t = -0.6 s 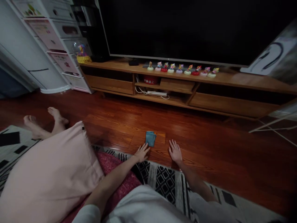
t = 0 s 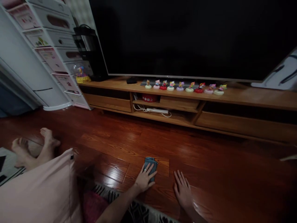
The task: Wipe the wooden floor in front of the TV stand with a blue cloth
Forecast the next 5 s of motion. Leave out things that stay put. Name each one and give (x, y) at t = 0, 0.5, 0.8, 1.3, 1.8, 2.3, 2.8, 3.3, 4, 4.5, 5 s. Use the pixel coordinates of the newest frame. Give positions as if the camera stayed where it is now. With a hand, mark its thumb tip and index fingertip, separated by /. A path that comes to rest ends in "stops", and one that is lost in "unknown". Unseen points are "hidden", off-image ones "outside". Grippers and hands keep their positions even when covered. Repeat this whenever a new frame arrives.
blue cloth: (150, 167) (124, 155) (134, 171) (133, 168) (131, 173) (137, 185) (123, 173) (123, 168) (127, 170) (133, 178) (132, 177)
left hand: (155, 185)/(157, 171) (129, 162)/(130, 154) (140, 186)/(141, 172) (130, 173)/(138, 165) (131, 180)/(137, 171) (136, 193)/(144, 183) (124, 180)/(130, 170) (121, 176)/(130, 166) (124, 180)/(134, 168) (134, 190)/(140, 176) (124, 185)/(123, 169)
right hand: (176, 184)/(174, 171) (176, 184)/(174, 171) (177, 183)/(174, 171) (170, 179)/(174, 169) (171, 178)/(174, 169) (171, 178)/(174, 169) (170, 178)/(174, 168) (171, 178)/(174, 169) (171, 178)/(174, 169) (171, 178)/(175, 169) (124, 189)/(124, 172)

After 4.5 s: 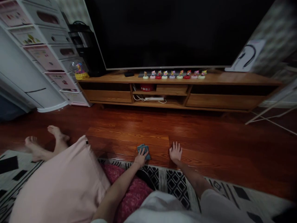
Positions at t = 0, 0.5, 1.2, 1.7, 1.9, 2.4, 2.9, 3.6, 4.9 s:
blue cloth: (143, 151) (142, 150) (155, 155) (161, 150) (165, 161) (170, 145) (165, 147) (163, 151) (163, 159)
left hand: (144, 161)/(147, 152) (136, 159)/(133, 149) (138, 165)/(140, 155) (139, 165)/(140, 155) stops
right hand: (171, 149)/(174, 142) (137, 162)/(134, 151) (156, 165)/(151, 154) (161, 160)/(156, 149) (166, 173)/(160, 160) (165, 150)/(165, 143) (160, 153)/(160, 146) (159, 159)/(158, 150) (159, 169)/(157, 159)

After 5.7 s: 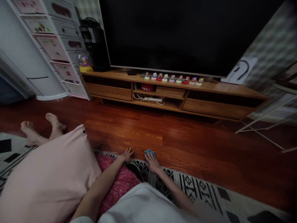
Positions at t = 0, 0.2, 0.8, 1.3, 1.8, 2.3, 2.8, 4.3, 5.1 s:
blue cloth: (150, 155) (149, 144) (149, 152) (150, 150) (146, 142) (144, 154) (140, 144) (158, 143) (161, 145)
right hand: (146, 165)/(144, 155) (145, 150)/(144, 143) (144, 161)/(143, 152) (145, 159)/(144, 151) (142, 148)/(142, 141) (141, 164)/(138, 155) (137, 152)/(135, 145) (153, 148)/(154, 142) (155, 150)/(156, 143)

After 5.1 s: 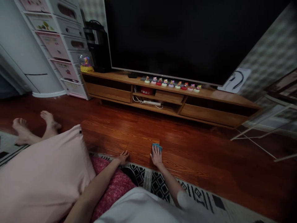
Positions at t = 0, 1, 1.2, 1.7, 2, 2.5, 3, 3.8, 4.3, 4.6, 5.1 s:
blue cloth: (157, 149) (161, 162) (161, 156) (156, 154) (158, 154) (155, 149) (155, 139) (150, 139) (150, 155) (172, 152) (147, 157)
right hand: (151, 154)/(152, 147) (154, 167)/(155, 159) (154, 160)/(156, 153) (150, 159)/(151, 151) (153, 160)/(153, 152) (149, 153)/(150, 146) (150, 142)/(151, 137) (146, 143)/(146, 137) (146, 162)/(145, 154) (165, 153)/(167, 148) (141, 163)/(141, 156)

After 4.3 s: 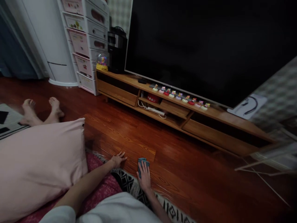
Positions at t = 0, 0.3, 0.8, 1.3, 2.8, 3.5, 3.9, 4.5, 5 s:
blue cloth: (143, 165) (167, 167) (139, 166) (157, 172) (173, 181) (140, 166) (179, 182) (142, 166) (165, 172)
right hand: (137, 172)/(138, 163) (160, 167)/(163, 161) (132, 171)/(133, 163) (149, 173)/(153, 166) (167, 181)/(169, 174) (136, 174)/(136, 165) (171, 177)/(178, 174) (138, 175)/(137, 166) (158, 170)/(163, 164)

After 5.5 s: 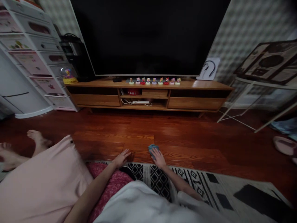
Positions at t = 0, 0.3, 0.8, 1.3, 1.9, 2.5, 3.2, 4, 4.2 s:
blue cloth: (154, 150) (180, 150) (138, 152) (171, 150) (161, 144) (141, 154) (161, 151) (176, 138) (169, 131)
left hand: (125, 161)/(131, 153) (126, 161)/(132, 153) (125, 161)/(131, 154) (125, 161)/(131, 153) (125, 161)/(131, 153) (126, 162)/(131, 154) (127, 164)/(132, 156) (131, 164)/(134, 154) (135, 163)/(135, 153)
right hand: (152, 157)/(150, 151) (174, 151)/(178, 146) (136, 161)/(134, 154) (166, 154)/(167, 147) (159, 149)/(158, 142) (139, 163)/(137, 154) (156, 156)/(157, 149) (171, 137)/(174, 133) (162, 131)/(166, 128)

